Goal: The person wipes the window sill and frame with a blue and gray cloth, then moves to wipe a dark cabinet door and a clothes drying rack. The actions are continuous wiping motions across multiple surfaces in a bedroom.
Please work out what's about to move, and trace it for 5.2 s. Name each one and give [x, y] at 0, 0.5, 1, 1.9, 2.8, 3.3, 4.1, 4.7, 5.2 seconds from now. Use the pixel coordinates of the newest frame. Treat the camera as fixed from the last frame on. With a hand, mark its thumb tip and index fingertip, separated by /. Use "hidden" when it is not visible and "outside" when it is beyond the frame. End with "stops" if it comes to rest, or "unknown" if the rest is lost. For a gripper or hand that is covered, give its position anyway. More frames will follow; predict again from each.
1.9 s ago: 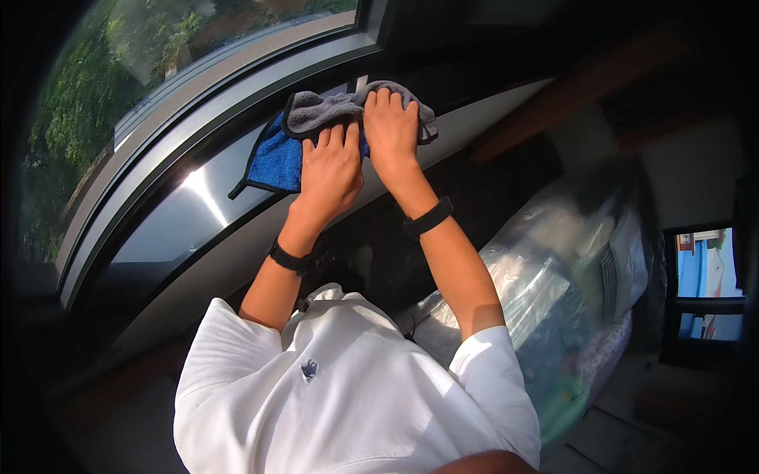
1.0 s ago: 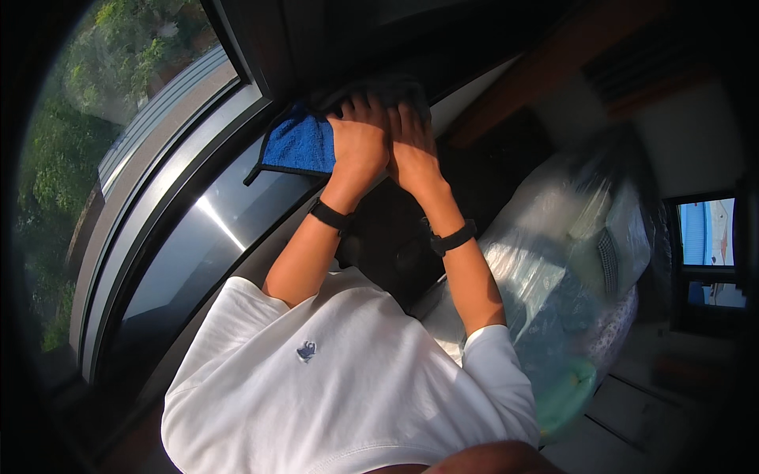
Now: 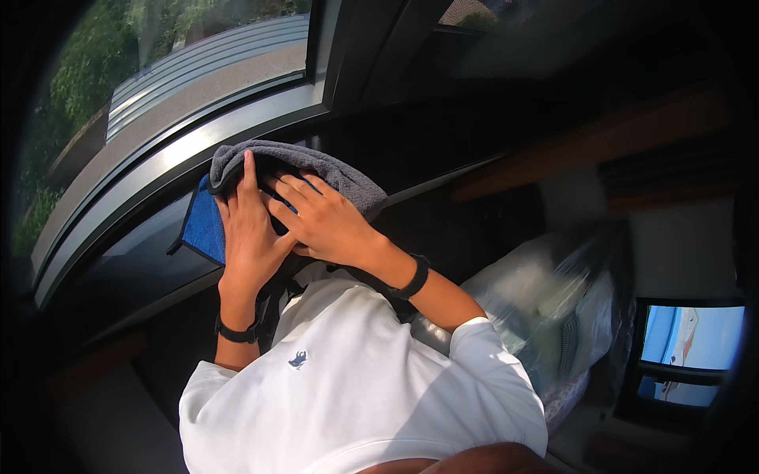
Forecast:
blue and gray cloth: [273, 190] [366, 155] [380, 155] [490, 126] [439, 134] [447, 145] [490, 137] [504, 131] [516, 126]
left hand: [299, 222]/[248, 151] [411, 182]/[410, 126] [386, 203]/[382, 142] [488, 150]/[494, 112] [441, 149]/[423, 119] [435, 133]/[427, 108] [452, 125]/[465, 117] [485, 119]/[493, 120] [513, 120]/[517, 118]
right hand: [288, 240]/[268, 199] [406, 201]/[411, 125] [392, 153]/[410, 128] [496, 96]/[494, 90] [450, 116]/[460, 100] [469, 156]/[466, 137] [499, 122]/[502, 108] [524, 112]/[514, 97] [524, 96]/[526, 85]

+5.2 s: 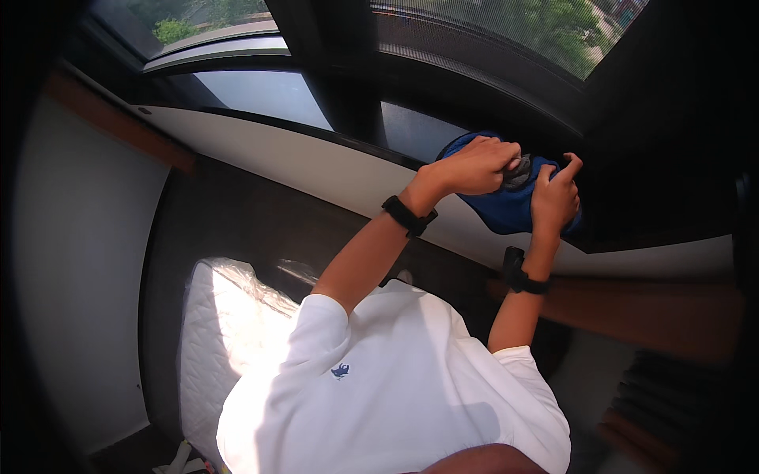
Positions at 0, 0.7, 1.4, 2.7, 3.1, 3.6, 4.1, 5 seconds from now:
blue and gray cloth: [510, 192] [519, 192] [496, 175] [480, 174] [494, 174] [268, 107] [240, 93] [215, 85]
left hand: [498, 173]/[504, 171] [508, 214]/[498, 161] [461, 200]/[472, 126] [80, 308]/[45, 284] [90, 316]/[59, 298] [82, 266]/[58, 245] [230, 114]/[234, 97] [205, 91]/[204, 82]
right hand: [552, 167]/[567, 159] [583, 168]/[587, 186] [520, 225]/[564, 177] [506, 173]/[519, 148] [501, 171]/[529, 161] [269, 123]/[293, 86] [255, 103]/[251, 81] [215, 110]/[214, 82]

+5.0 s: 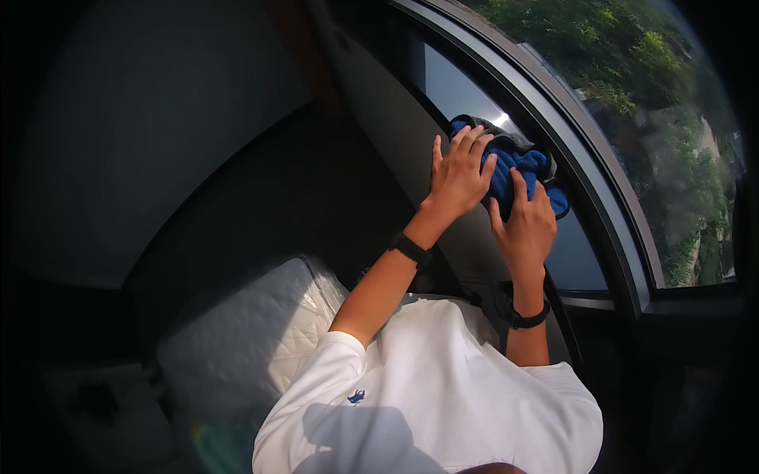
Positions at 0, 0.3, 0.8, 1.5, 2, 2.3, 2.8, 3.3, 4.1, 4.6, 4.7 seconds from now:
blue and gray cloth: [510, 166] [504, 146] [492, 142] [462, 103] [456, 93] [442, 78] [428, 65] [428, 70] [419, 53] [395, 39] [401, 38]
left hand: [492, 157]/[487, 134] [485, 120]/[475, 102] [474, 97]/[478, 83] [437, 52]/[440, 52] [412, 48]/[416, 42] [444, 79]/[454, 61] [419, 62]/[436, 46] [430, 69]/[434, 48] [412, 53]/[426, 38] [388, 38]/[403, 28] [393, 29]/[410, 23]
right hand: [496, 199]/[517, 169] [490, 175]/[514, 153] [506, 183]/[529, 173] [451, 139]/[463, 97] [453, 151]/[466, 100] [422, 117]/[443, 84] [412, 102]/[434, 80] [416, 104]/[453, 80] [415, 59]/[440, 59] [385, 45]/[400, 40] [393, 45]/[408, 42]

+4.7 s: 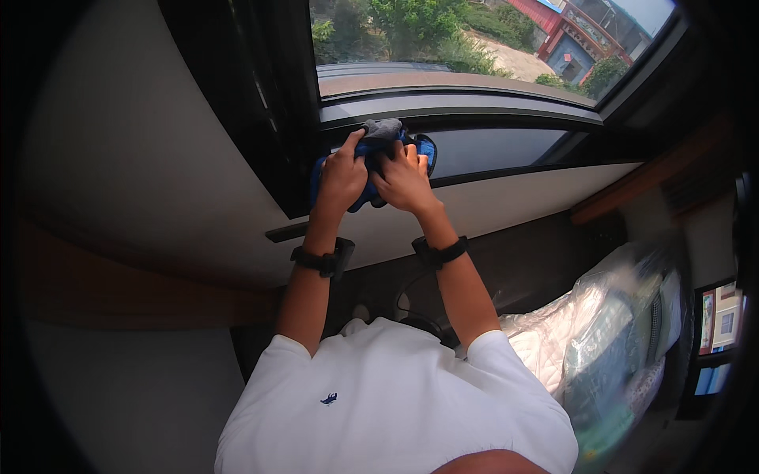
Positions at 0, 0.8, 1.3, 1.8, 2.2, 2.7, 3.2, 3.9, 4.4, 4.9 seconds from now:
blue and gray cloth: [374, 160] [378, 145] [407, 145] [400, 149] [407, 147] [416, 150] [440, 140] [452, 135] [446, 137] [358, 148]
left hand: [358, 159]/[357, 136] [378, 145]/[357, 113] [421, 152]/[393, 127] [420, 154]/[390, 129] [422, 160]/[390, 134] [434, 167]/[409, 141] [452, 148]/[427, 129] [441, 131]/[410, 105] [429, 133]/[417, 100] [329, 146]/[285, 116]
right hand: [373, 175]/[376, 158] [352, 188]/[377, 148] [402, 170]/[416, 152] [406, 178]/[411, 155] [411, 180]/[419, 156] [423, 180]/[429, 161] [446, 167]/[450, 148] [469, 147]/[473, 124] [449, 156]/[463, 133] [385, 167]/[389, 134]

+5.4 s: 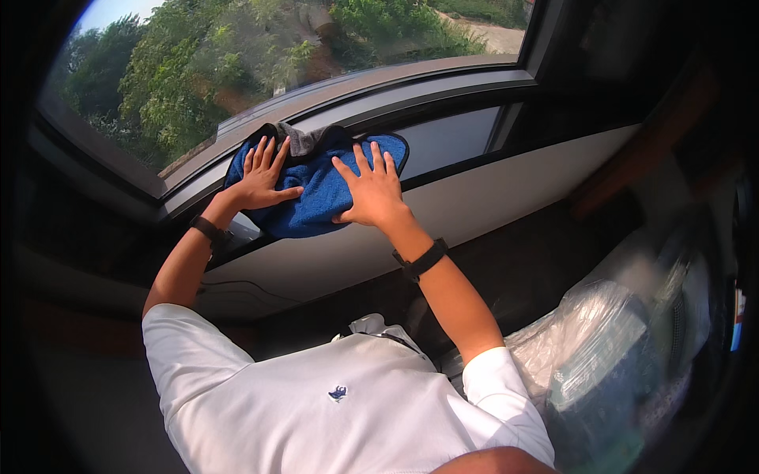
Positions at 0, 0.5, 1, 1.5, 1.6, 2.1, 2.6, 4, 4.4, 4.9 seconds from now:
blue and gray cloth: [314, 180] [309, 173] [416, 139] [452, 129] [471, 130] [446, 143] [514, 128] [596, 113] [613, 115] [613, 112]
left hand: [298, 194]/[286, 141] [303, 186]/[287, 133] [416, 169]/[400, 106] [455, 158]/[430, 100] [472, 163]/[454, 102] [435, 188]/[422, 124] [514, 157]/[500, 97] [594, 135]/[595, 99] [613, 127]/[616, 101] [616, 123]/[617, 99]
right hand: [340, 219]/[336, 157] [330, 206]/[322, 164] [441, 176]/[426, 124] [470, 158]/[460, 119] [487, 153]/[480, 115] [463, 171]/[461, 133] [535, 139]/[527, 107] [606, 127]/[603, 115] [622, 123]/[622, 114] [626, 121]/[626, 111]

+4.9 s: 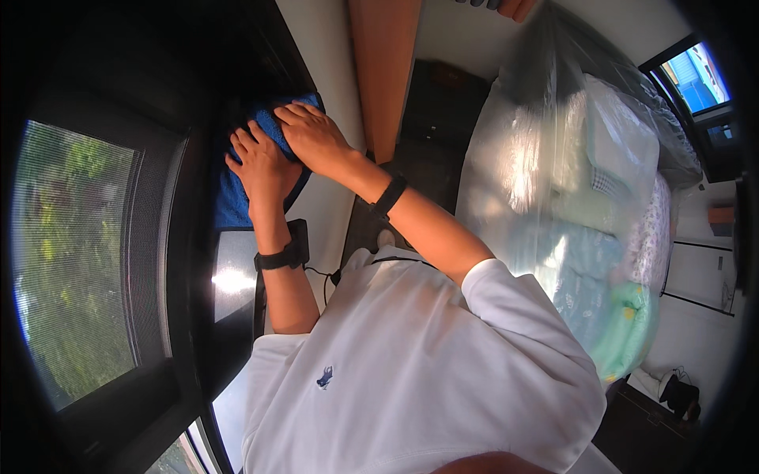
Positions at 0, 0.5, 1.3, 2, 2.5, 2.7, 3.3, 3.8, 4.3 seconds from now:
blue and gray cloth: [263, 156] [270, 174] [212, 146] [52, 134] [193, 139] [145, 122] [131, 141] [148, 275] [97, 256]
left hand: [287, 154]/[249, 117] [299, 188]/[260, 156] [226, 175]/[177, 167] outside [108, 444]/[108, 457] [110, 447]/[110, 456] [111, 453]/[111, 457] [112, 456]/[112, 462] outside
right hand: [294, 130]/[279, 114] [306, 142]/[283, 124] [200, 104]/[195, 122] unknown

